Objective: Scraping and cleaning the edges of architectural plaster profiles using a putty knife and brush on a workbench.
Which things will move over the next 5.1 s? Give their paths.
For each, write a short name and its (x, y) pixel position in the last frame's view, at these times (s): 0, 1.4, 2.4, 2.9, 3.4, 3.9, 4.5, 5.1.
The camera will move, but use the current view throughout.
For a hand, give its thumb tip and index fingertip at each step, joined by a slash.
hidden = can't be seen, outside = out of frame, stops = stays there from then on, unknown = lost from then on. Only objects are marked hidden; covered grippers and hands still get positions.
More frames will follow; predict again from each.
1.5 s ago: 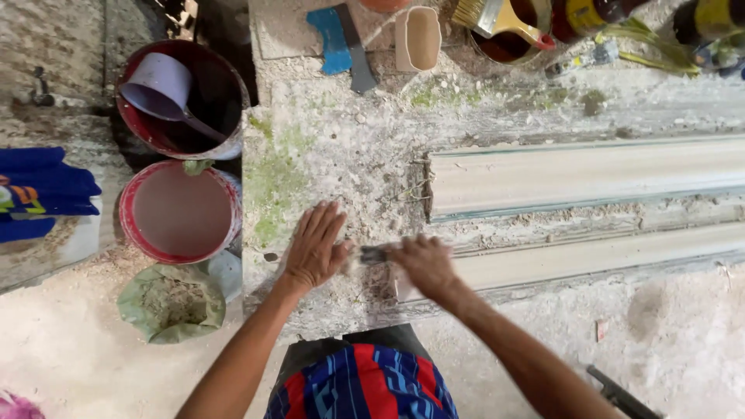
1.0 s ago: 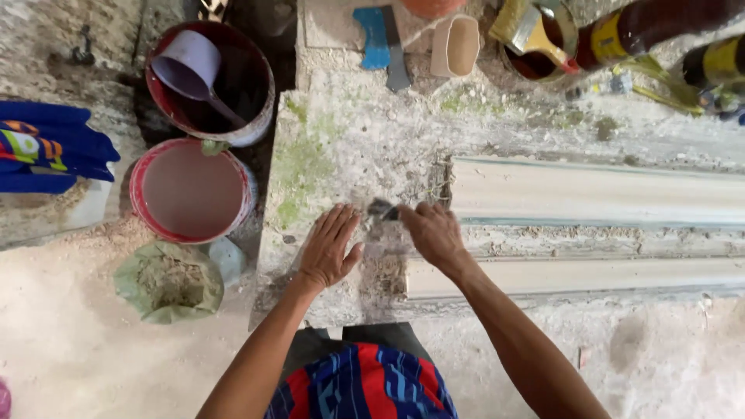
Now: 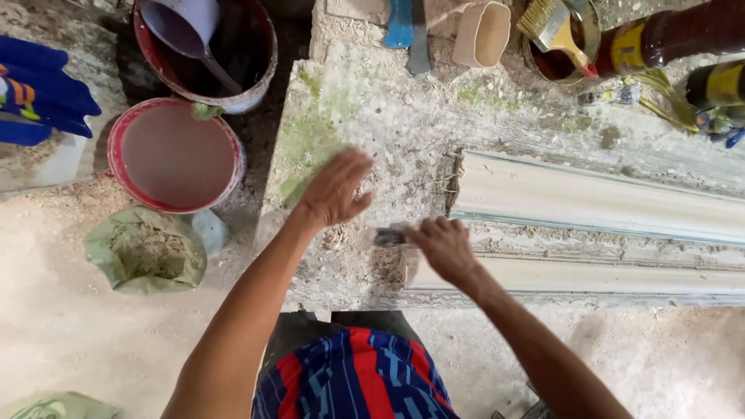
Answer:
metal putty knife with red handle: (399, 237) (421, 290) (380, 288) (262, 291) (240, 274) (229, 332) (308, 319) (257, 294)
left hand: (375, 197)/(373, 164) (437, 269)/(436, 272) (395, 236)/(411, 225) (227, 288)/(230, 285) (232, 286)/(248, 282) (205, 301)/(226, 292) (215, 281)/(212, 289) (257, 216)/(249, 204)
right hand: (429, 242)/(413, 234) (404, 302)/(408, 289) (376, 315)/(382, 288) (269, 295)/(260, 287) (278, 297)/(262, 277) (253, 328)/(250, 323) (320, 333)/(325, 321) (261, 305)/(268, 294)

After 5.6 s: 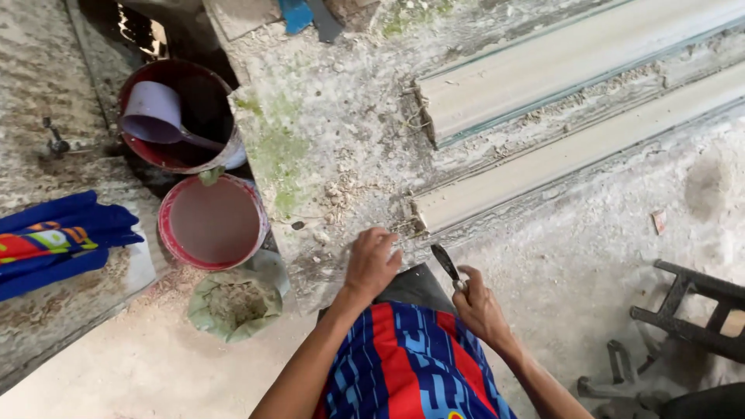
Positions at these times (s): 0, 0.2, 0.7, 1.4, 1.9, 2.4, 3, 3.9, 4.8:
metal putty knife with red handle: (452, 274) (445, 261) (432, 255) (432, 264) (425, 248) (424, 240) (425, 244) (433, 259) (429, 246)
left hand: (398, 250)/(395, 236) (407, 243)/(408, 232) (412, 235)/(408, 233) (419, 249)/(415, 244) (438, 203)/(442, 202) (436, 207)/(437, 203) (414, 203)/(427, 198) (403, 229)/(389, 217) (396, 247)/(392, 251)
right hand: (455, 291)/(459, 274) (445, 273)/(444, 273) (430, 266)/(433, 268) (435, 275)/(436, 269) (424, 259)/(425, 259) (424, 247)/(427, 261) (422, 255)/(426, 264) (430, 269)/(433, 278) (424, 249)/(426, 266)

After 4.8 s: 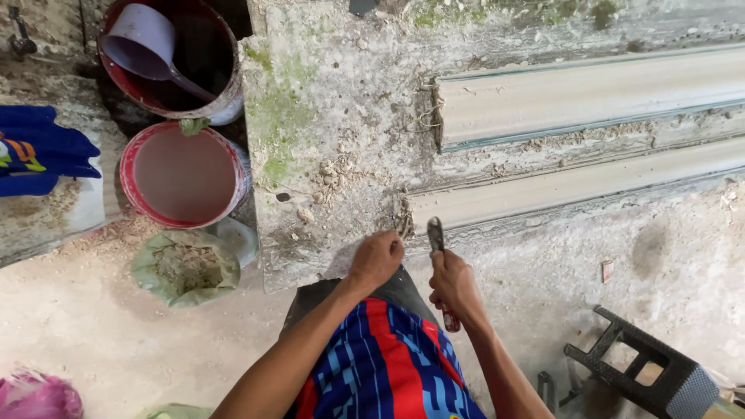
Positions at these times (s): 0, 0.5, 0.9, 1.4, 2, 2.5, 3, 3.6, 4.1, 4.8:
metal putty knife with red handle: (438, 248) (416, 237) (413, 237) (413, 218) (416, 251) (418, 282) (421, 269) (426, 223) (421, 230) (448, 244)
left hand: (400, 244)/(395, 247) (408, 261)/(404, 262) (405, 270)/(399, 269) (402, 265)/(401, 265) (412, 238)/(401, 239) (454, 220)/(442, 212) (453, 217)/(444, 205) (446, 212)/(438, 202) (440, 212)/(438, 201) (395, 229)/(382, 226)
right hand: (433, 250)/(430, 267) (416, 244)/(414, 265) (410, 246)/(413, 261) (407, 246)/(415, 254) (445, 287)/(444, 275) (418, 300)/(417, 283) (417, 280)/(419, 265) (413, 238)/(414, 232) (406, 248)/(405, 240) (456, 270)/(454, 250)

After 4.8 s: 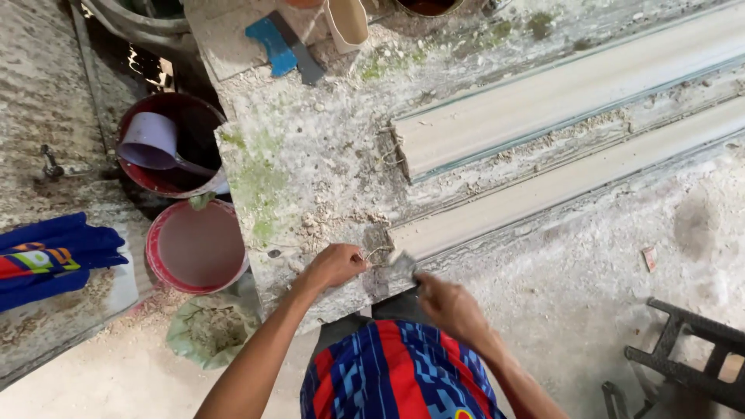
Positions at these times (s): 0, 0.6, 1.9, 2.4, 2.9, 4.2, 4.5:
metal putty knife with red handle: (411, 272) (420, 223) (399, 126) (398, 115) (284, 286) (378, 267) (418, 224)
left hand: (364, 266)/(353, 265) (334, 192)/(323, 199) (384, 112)/(381, 112) (371, 117)/(369, 120) (186, 270)/(172, 269) (240, 343)/(242, 345) (255, 293)/(240, 283)
right hand: (421, 298)/(419, 278) (427, 238)/(428, 220) (402, 138)/(410, 134) (397, 130)/(407, 128) (299, 293)/(281, 281) (396, 272)/(384, 258) (430, 230)/(417, 222)

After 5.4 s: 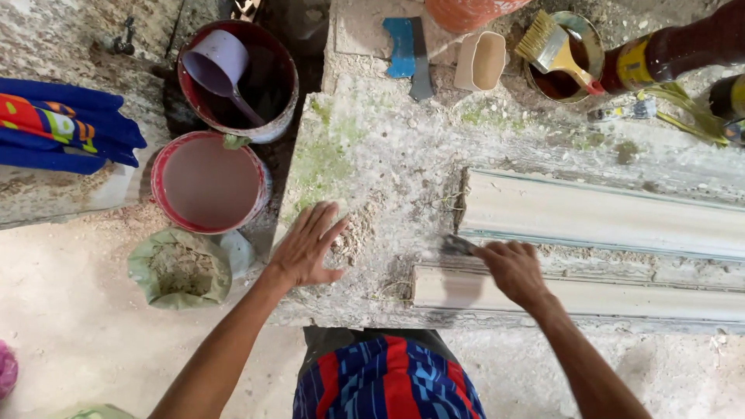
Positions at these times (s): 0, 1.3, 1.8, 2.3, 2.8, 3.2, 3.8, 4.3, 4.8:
metal putty knife with red handle: (469, 248) (444, 286) (417, 264) (350, 252) (336, 292) (453, 257) (440, 189) (425, 178) (416, 189)
left hand: (346, 274)/(351, 218) (358, 285)/(357, 265) (282, 287)/(280, 277) (274, 266)/(282, 274) (261, 265)/(287, 261) (280, 239)/(295, 248) (297, 192)/(309, 192) (291, 190)/(305, 191) (281, 218)/(292, 215)
right hand: (480, 259)/(463, 254) (453, 305)/(453, 286) (432, 279)/(427, 263) (370, 259)/(351, 258) (360, 299)/(341, 296) (457, 264)/(449, 259) (444, 196)/(437, 196) (432, 179)/(424, 182) (419, 191)/(413, 191)

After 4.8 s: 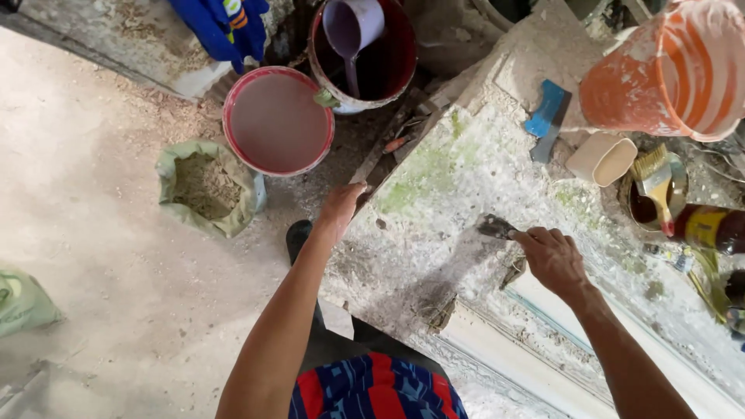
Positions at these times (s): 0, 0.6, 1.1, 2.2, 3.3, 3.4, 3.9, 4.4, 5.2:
metal putty knife with red handle: (506, 233) (479, 243) (456, 268) (461, 354) (592, 356) (618, 339) (646, 335) (635, 316) (603, 306)
left hand: (361, 182)/(368, 185) (343, 201)/(347, 206) (331, 209)/(341, 212) (235, 235)/(232, 252) unknown
right hand: (510, 235)/(500, 232) (492, 254)/(469, 245) (466, 282)/(446, 269) (452, 371)/(454, 374) (594, 369)/(590, 354) (621, 351)/(614, 335) (648, 342)/(637, 327) (630, 322)/(617, 304) (609, 324)/(605, 306)

